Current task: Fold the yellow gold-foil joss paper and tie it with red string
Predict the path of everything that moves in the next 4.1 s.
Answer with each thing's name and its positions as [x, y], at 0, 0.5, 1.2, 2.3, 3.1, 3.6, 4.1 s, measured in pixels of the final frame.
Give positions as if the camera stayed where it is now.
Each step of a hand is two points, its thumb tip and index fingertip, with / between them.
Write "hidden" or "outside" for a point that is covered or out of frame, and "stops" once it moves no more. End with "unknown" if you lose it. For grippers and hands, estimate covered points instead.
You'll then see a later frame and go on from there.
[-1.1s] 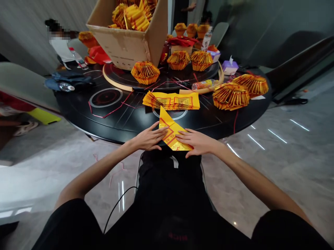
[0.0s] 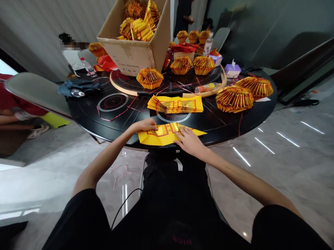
yellow gold-foil joss paper sheet: [167, 133] [167, 133] [172, 131] [172, 137] [173, 133] [173, 126] [177, 83]
left hand: [159, 130]/[153, 133] [156, 129]/[151, 129] [145, 138]/[150, 138] [143, 146]/[147, 143] [142, 135]/[135, 141] [140, 124]/[140, 129] [147, 85]/[151, 84]
right hand: [172, 141]/[173, 134] [190, 133]/[185, 131] [208, 134]/[200, 136] [196, 149]/[189, 135] [197, 131]/[199, 134] [201, 122]/[200, 123] [204, 94]/[201, 92]

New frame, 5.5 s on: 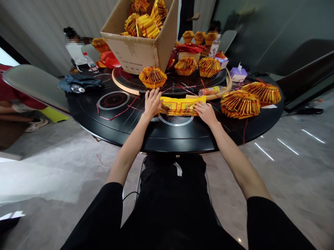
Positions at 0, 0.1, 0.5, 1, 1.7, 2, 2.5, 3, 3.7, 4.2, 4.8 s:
stack of folded yellow joss paper: [178, 110] [178, 109] [178, 106] [177, 109] [176, 109] [176, 108] [180, 104] [177, 114] [176, 118] [176, 122] [172, 118]
left hand: [163, 100]/[163, 94] [169, 107]/[170, 100] [171, 114]/[168, 107] [167, 117]/[165, 110] [163, 113]/[169, 110] [162, 111]/[168, 109] [164, 96]/[166, 98] [152, 112]/[151, 107] [149, 118]/[142, 113] [152, 128]/[147, 122] [149, 119]/[144, 117]
right hand: [195, 109]/[191, 108] [193, 109]/[191, 107] [186, 112]/[184, 108] [183, 117]/[184, 112] [182, 119]/[182, 112] [181, 118]/[182, 111] [194, 102]/[192, 100] [195, 114]/[193, 110] [200, 118]/[200, 120] [200, 118]/[202, 116] [195, 119]/[199, 116]

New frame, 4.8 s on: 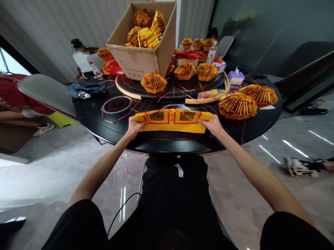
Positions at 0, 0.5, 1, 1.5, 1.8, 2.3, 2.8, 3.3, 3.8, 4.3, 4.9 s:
stack of folded yellow joss paper: [172, 120] [173, 122] [174, 115] [176, 113] [175, 114] [176, 119] [175, 123] stops
left hand: [150, 122]/[145, 120] [152, 123]/[144, 123] [153, 114]/[150, 112] [157, 115]/[152, 112] [157, 116]/[151, 113] [154, 120]/[151, 113] [158, 118]/[153, 101] [170, 122]/[171, 116] [164, 121]/[164, 115] [163, 121]/[163, 114] [161, 121]/[158, 113]
right hand: [194, 121]/[198, 118] [196, 126]/[198, 121] [194, 121]/[199, 115] [196, 117]/[201, 112] [194, 119]/[200, 114] [196, 122]/[196, 117] [194, 127]/[196, 121] [194, 127]/[194, 122] [171, 118]/[172, 111] [180, 121]/[184, 116] [190, 122]/[194, 116]

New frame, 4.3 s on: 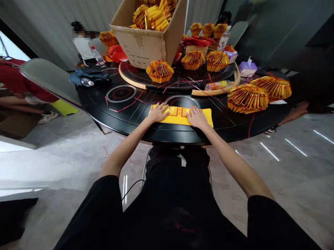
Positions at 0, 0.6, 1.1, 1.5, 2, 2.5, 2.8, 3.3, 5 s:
stack of folded yellow joss paper: [180, 115] [179, 115] [179, 114] [177, 112] [178, 114] [178, 114] [179, 114] [178, 115] [187, 122]
left hand: [168, 112]/[168, 105] [165, 112]/[162, 104] [168, 111]/[170, 101] [190, 112]/[191, 107] [163, 109]/[165, 103] [163, 108]/[165, 103] [163, 109]/[165, 104] [167, 113]/[163, 107] [163, 106]/[170, 112]
right hand: [185, 113]/[189, 108] [196, 114]/[200, 109] [195, 113]/[200, 107] [196, 113]/[199, 107] [191, 111]/[195, 104] [188, 112]/[190, 106] [200, 112]/[201, 107] [192, 113]/[195, 106] [184, 118]/[183, 118]

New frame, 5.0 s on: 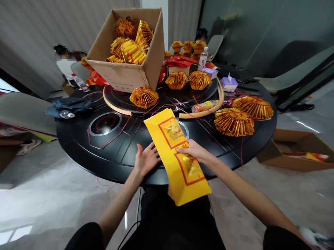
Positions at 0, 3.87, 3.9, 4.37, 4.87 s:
stack of folded yellow joss paper: [176, 156] [260, 115] [266, 107] [314, 79] hidden
red string: hidden [212, 73] [224, 66] outside outside
left hand: [148, 143]/[158, 143] [263, 111]/[242, 114] [266, 102]/[247, 106] [317, 76]/[302, 77] unknown
right hand: [173, 154]/[172, 149] [221, 75]/[224, 79] [238, 68]/[242, 74] outside outside

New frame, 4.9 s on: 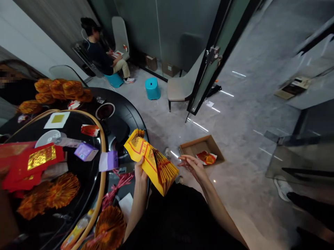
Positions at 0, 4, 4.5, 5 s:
red string: [182, 160] [163, 93] hidden hidden
right hand: [185, 159]/[181, 157] [163, 95]/[163, 94] [184, 98]/[186, 99] [184, 97]/[187, 101]

